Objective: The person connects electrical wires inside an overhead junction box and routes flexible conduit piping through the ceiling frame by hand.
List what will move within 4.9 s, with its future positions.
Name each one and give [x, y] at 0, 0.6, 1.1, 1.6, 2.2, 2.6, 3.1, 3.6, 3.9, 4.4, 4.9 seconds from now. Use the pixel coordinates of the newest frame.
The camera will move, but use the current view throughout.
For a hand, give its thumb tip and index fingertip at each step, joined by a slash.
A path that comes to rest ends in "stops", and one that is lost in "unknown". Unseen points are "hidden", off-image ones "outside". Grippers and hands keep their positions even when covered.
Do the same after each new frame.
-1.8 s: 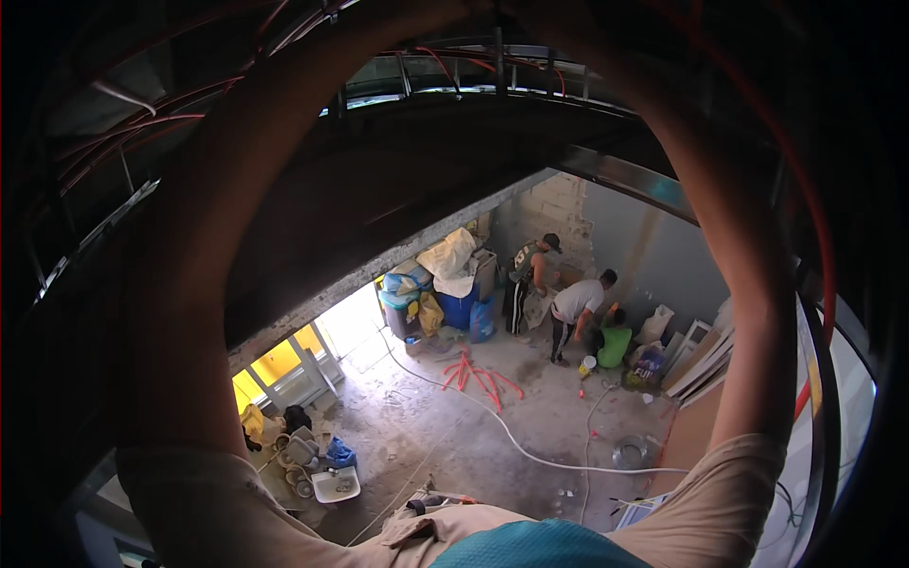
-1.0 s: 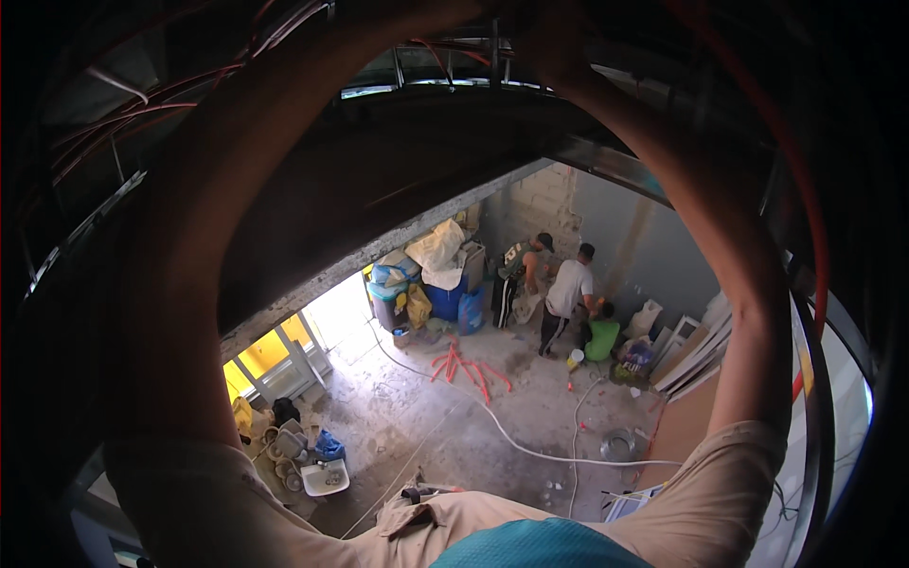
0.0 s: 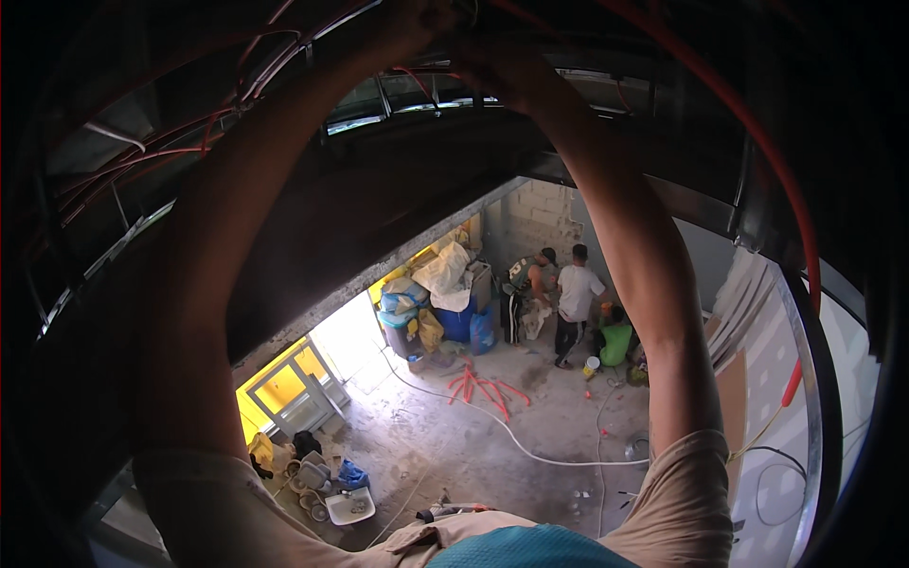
bundle of electrical wires: [466, 17] [463, 14] [456, 8] [479, 12] [444, 9] [451, 11] [465, 10] [460, 15] [455, 15] [461, 16] [465, 10]
left hand: [444, 20]/[432, 23] [441, 21]/[438, 23] [444, 20]/[441, 15] outside/[438, 7] outside/[423, 8] [439, 6]/[434, 2] [453, 14]/[450, 4] [451, 18]/[446, 14] [453, 19]/[449, 12] [449, 15]/[446, 6] [454, 14]/[458, 3]
right hand: [457, 42]/[450, 44] [457, 40]/[455, 37] [463, 48]/[449, 31] [501, 42]/[498, 23] outside/[454, 3] [464, 23]/[453, 6] [470, 25]/[463, 14] [466, 17]/[469, 6] [464, 17]/[450, 5] [471, 21]/[473, 15] [484, 46]/[480, 39]

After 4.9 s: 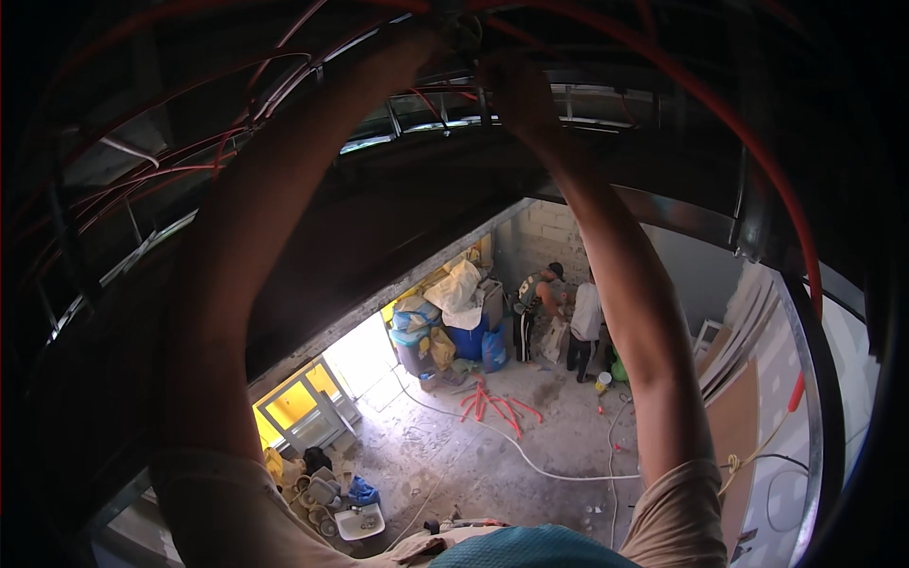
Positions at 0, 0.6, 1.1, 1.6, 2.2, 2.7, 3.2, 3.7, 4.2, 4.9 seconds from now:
bundle of electrical wires: [466, 35] [461, 35] [461, 34] [465, 31] [461, 33] [455, 31] [458, 33] [448, 35] [458, 33] [460, 36]
left hand: [456, 40]/[458, 29] [462, 46]/[458, 34] [454, 44]/[453, 32] [454, 50]/[454, 47] [465, 44]/[460, 44] [458, 42]/[455, 49] [459, 49]/[453, 48] [443, 50]/[441, 50] [449, 40]/[445, 35] [456, 38]/[457, 30]
right hand: [486, 71]/[481, 64] [460, 65]/[455, 49] [485, 43]/[475, 37] [475, 26]/[475, 17] [463, 33]/[473, 18] [468, 25]/[484, 26] [464, 38]/[479, 27] [457, 44]/[461, 31] [457, 42]/[467, 28] [499, 35]/[492, 28]

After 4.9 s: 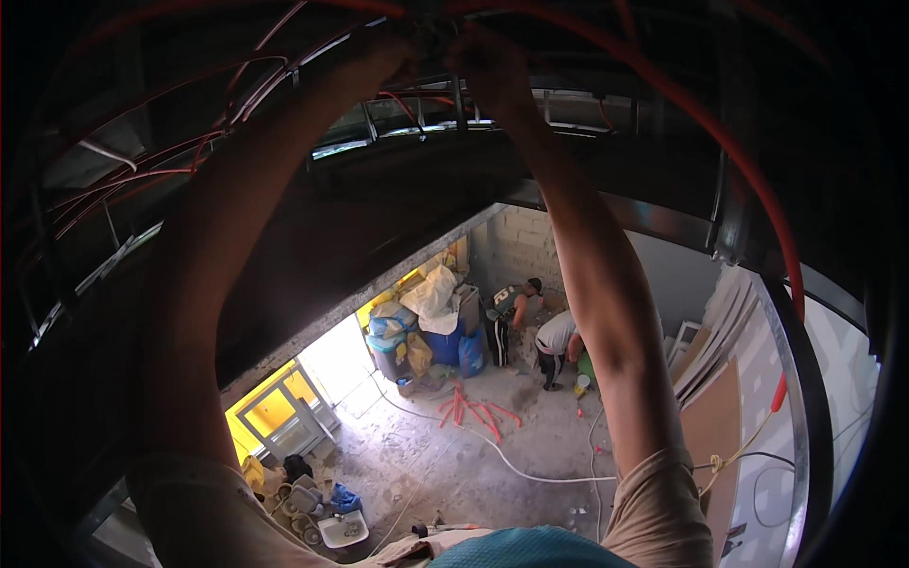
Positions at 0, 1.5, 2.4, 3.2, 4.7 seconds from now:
left hand: [429, 41]/[430, 34] [419, 49]/[419, 44] [431, 55]/[426, 55] [431, 48]/[434, 50] [428, 40]/[427, 31]
right hand: [472, 38]/[466, 32] [444, 83]/[449, 78] [465, 61]/[458, 52] [455, 45]/[450, 29] [441, 35]/[445, 33]

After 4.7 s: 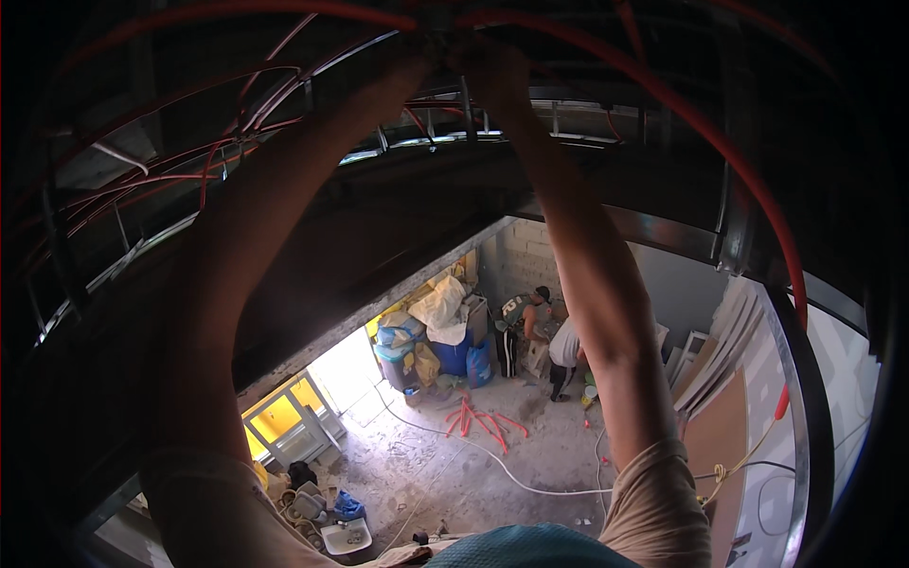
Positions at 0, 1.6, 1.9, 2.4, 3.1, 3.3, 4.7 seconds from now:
left hand: [441, 54]/[441, 45] [440, 62]/[439, 62] [434, 61]/[433, 62] [439, 64]/[439, 67] [429, 72]/[429, 77] [421, 82]/[419, 86] [434, 82]/[428, 84]
right hand: [454, 49]/[458, 47] [470, 101]/[467, 90] [488, 93]/[479, 81] [464, 92]/[465, 97] [436, 84]/[435, 84] [448, 102]/[450, 99] outside

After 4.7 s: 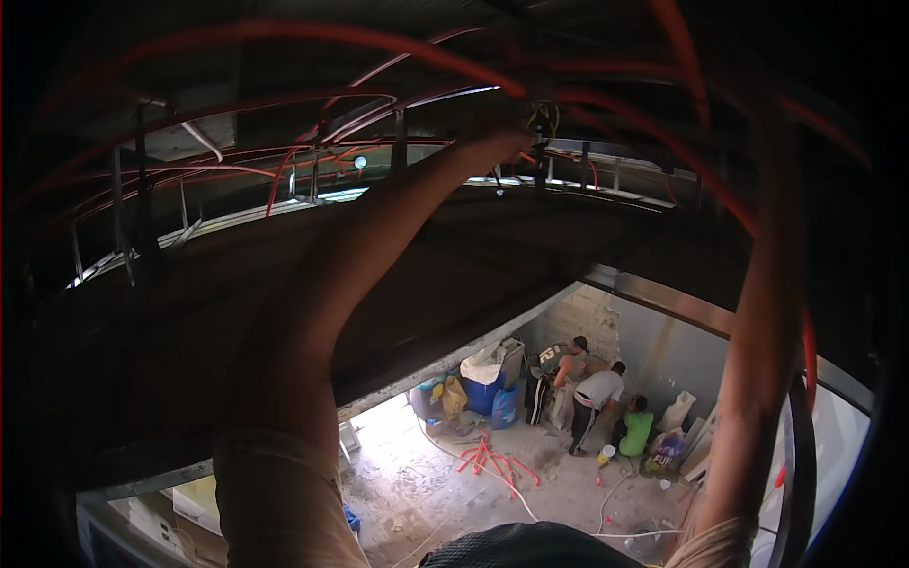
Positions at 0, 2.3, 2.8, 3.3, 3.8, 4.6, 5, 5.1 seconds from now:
bundle of electrical wires: [541, 122] [560, 124] [557, 124] [561, 129] [561, 131] [550, 136] [560, 135] [558, 132]
left hand: [533, 141]/[526, 141] [545, 126]/[538, 123] [543, 129]/[541, 125] [554, 135]/[544, 133] [547, 131]/[541, 129] [519, 120]/[515, 112] [554, 138]/[527, 95] [552, 135]/[524, 80]

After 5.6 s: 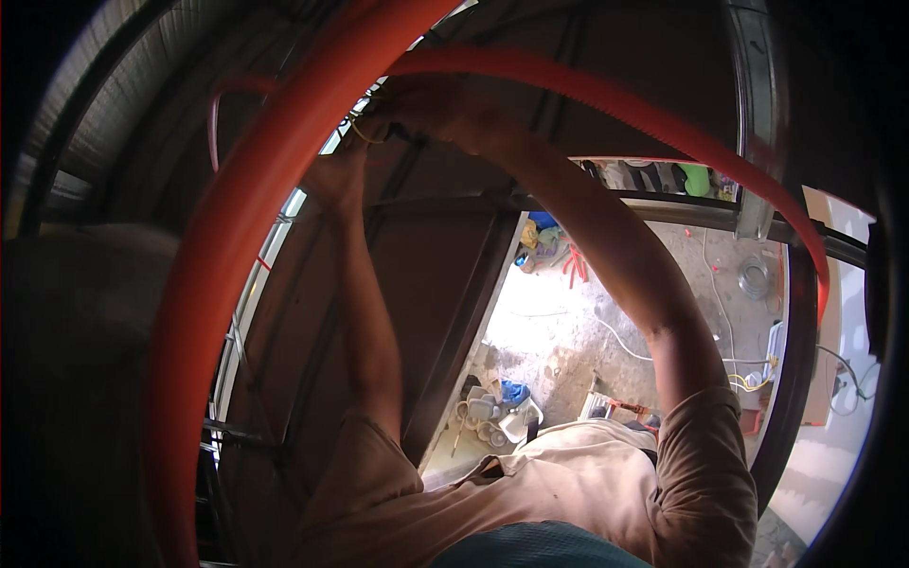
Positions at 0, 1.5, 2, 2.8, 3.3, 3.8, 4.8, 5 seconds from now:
left hand: [402, 111]/[300, 93] [366, 104]/[322, 103] [364, 112]/[315, 98] [373, 101]/[297, 77] [367, 103]/[296, 83] [342, 139]/[303, 110] [363, 121]/[308, 78] [348, 117]/[310, 79]
right hand: [387, 120]/[379, 105] [399, 126]/[384, 121] [386, 115]/[378, 105] [385, 102]/[387, 98] [389, 102]/[387, 98] [363, 92]/[362, 86] [369, 104]/[362, 93] [365, 106]/[360, 90]

